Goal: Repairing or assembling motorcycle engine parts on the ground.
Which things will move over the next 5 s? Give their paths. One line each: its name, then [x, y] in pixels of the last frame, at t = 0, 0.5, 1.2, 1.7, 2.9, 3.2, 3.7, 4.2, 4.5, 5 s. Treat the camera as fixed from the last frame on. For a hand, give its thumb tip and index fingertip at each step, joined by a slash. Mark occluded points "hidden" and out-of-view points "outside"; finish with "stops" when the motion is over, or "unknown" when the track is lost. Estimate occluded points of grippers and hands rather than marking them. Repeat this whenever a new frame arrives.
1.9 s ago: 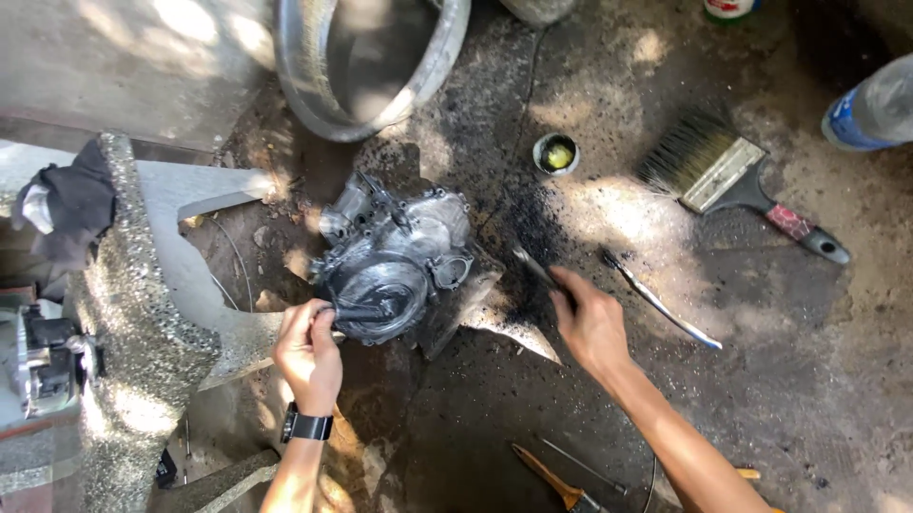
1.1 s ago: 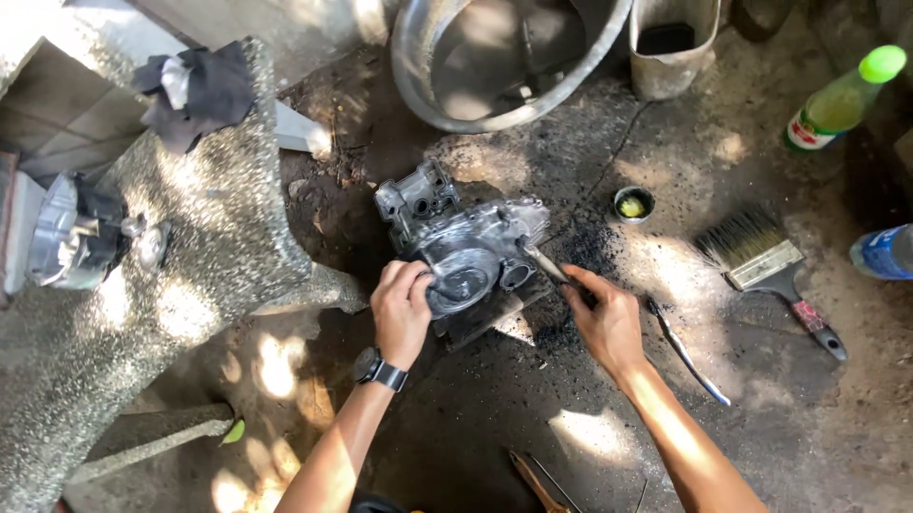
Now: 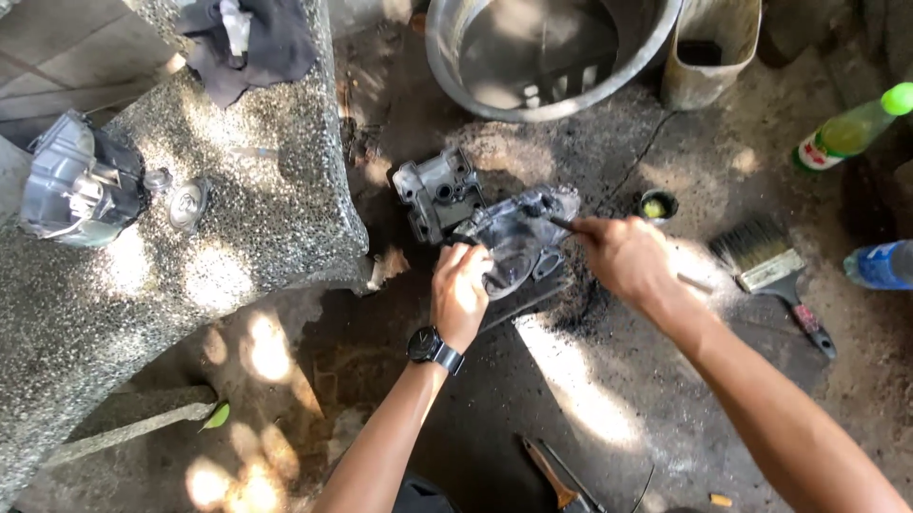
small wire brush: [582, 229] [580, 235] [593, 226] [571, 221] [552, 241] [540, 242] [533, 245] [553, 253] [583, 232] [576, 228]
left hand: [474, 273]/[486, 252] [475, 273]/[489, 254] [478, 274]/[491, 257] [480, 278]/[493, 256] [480, 272]/[493, 256] [480, 274]/[492, 251] [480, 274]/[492, 255] [479, 274]/[493, 256] [483, 287]/[495, 271] [481, 287]/[493, 278]
right hand: [566, 238]/[559, 227] [572, 237]/[575, 234] [574, 231]/[574, 226] [563, 238]/[557, 222] [549, 243]/[545, 233] [548, 242]/[542, 234] [548, 244]/[544, 234] [569, 258]/[562, 248] [588, 233]/[582, 222] [571, 239]/[561, 225]

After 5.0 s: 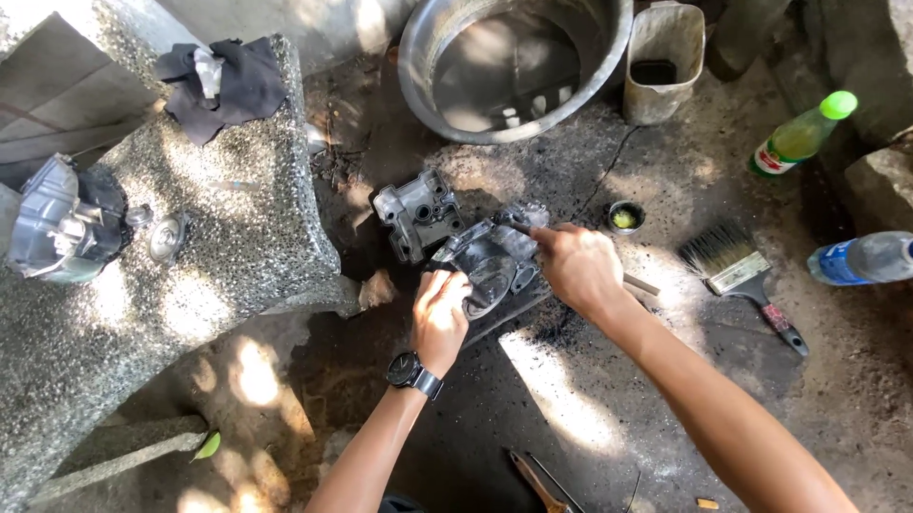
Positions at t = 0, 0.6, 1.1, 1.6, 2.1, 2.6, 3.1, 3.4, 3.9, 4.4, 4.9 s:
silver engine side cover: [489, 258] [487, 257] [493, 258] [498, 252] [515, 246] [520, 250] [521, 250] [521, 250] [513, 249] [519, 253] [521, 254]
small wire brush: [542, 235] [548, 234] [549, 239] [588, 219] [578, 225] [575, 238] [574, 254] [571, 260] [556, 253] [542, 260] [544, 263]
left hand: [455, 296]/[466, 286] [452, 295]/[464, 281] [455, 292]/[466, 282] [459, 287]/[464, 281] [476, 280]/[471, 275] [482, 289]/[484, 283] [482, 287]/[486, 278] [480, 286]/[485, 279] [473, 287]/[476, 281] [483, 291]/[486, 283] [492, 288]/[494, 280]
right hand: [537, 245]/[529, 233] [545, 233]/[540, 222] [558, 234]/[545, 223] [592, 230]/[580, 225] [598, 241]/[586, 229] [589, 253]/[578, 242] [581, 265]/[574, 255] [578, 266]/[570, 259] [566, 269]/[559, 261] [549, 287]/[547, 273] [549, 285]/[544, 273]

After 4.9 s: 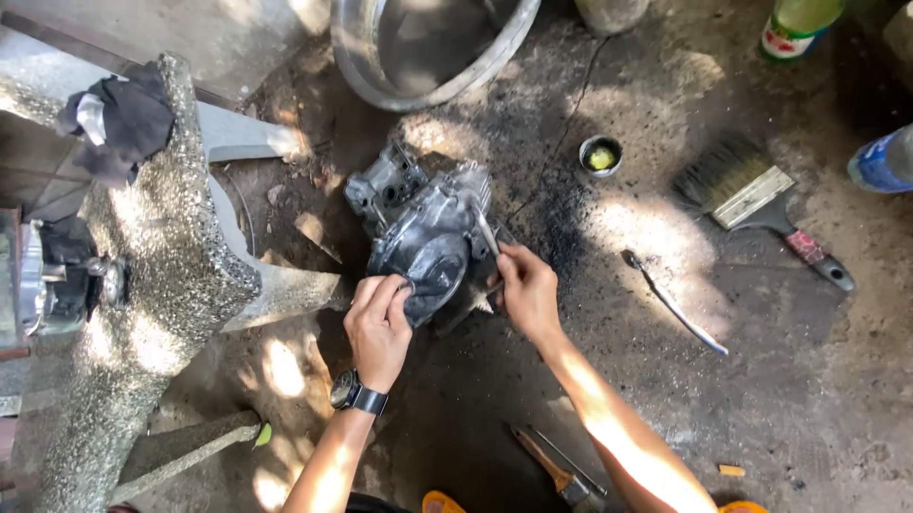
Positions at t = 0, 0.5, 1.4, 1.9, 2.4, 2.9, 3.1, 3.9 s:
silver engine side cover: [429, 245] [421, 252] [402, 284] [401, 283] [394, 286] stops
small wire brush: [491, 239] [525, 256] [444, 258] [443, 251] [444, 253] [584, 304] [609, 266] [564, 269]
left hand: [398, 287]/[400, 279] [379, 281]/[382, 275] [338, 290]/[339, 285] [338, 286]/[337, 280] [336, 283]/[336, 278] [333, 285]/[336, 280] [335, 290]/[338, 288] [339, 295]/[340, 291]
right hand: [496, 263]/[494, 250] [527, 270]/[530, 248] [454, 277]/[451, 258] [454, 268]/[447, 250] [457, 273]/[450, 254] [588, 328]/[591, 308] [592, 305]/[605, 278] [552, 310]/[548, 287]

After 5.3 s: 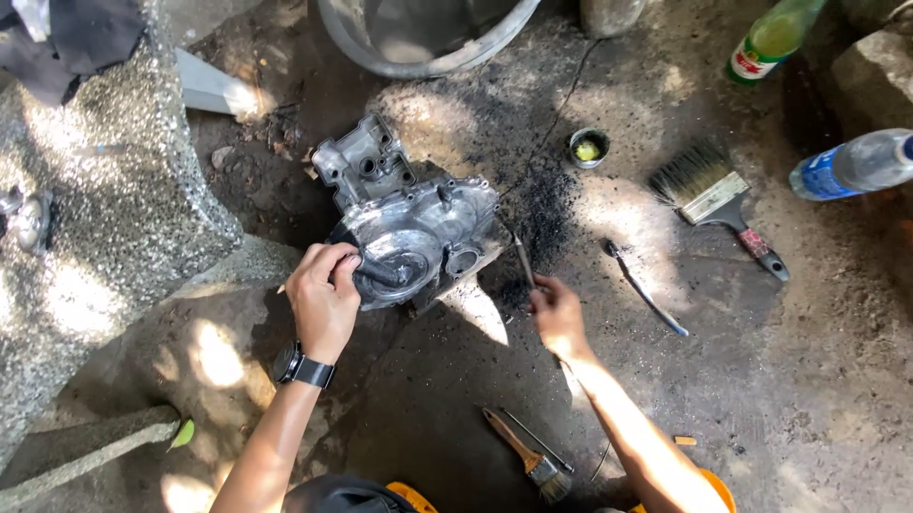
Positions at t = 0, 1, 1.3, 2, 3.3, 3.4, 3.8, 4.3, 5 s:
small wire brush: [525, 265] [808, 221] [758, 216] [698, 270] [623, 294] [620, 305] [617, 292] [468, 231] [493, 210]
left hand: [350, 255]/[353, 249] [342, 245]/[344, 242] [343, 244]/[346, 240] [351, 235]/[357, 232] [347, 240]/[350, 235] [349, 239]/[350, 234] [358, 247]/[359, 242] [359, 253]/[369, 253] [358, 254]/[364, 257]
right hand: [548, 296]/[538, 282] [744, 227]/[746, 221] [747, 216]/[749, 220] [690, 279]/[701, 276] [618, 333]/[629, 313] [623, 328]/[631, 307] [618, 315]/[630, 288] [478, 239]/[467, 224] [480, 217]/[466, 209]

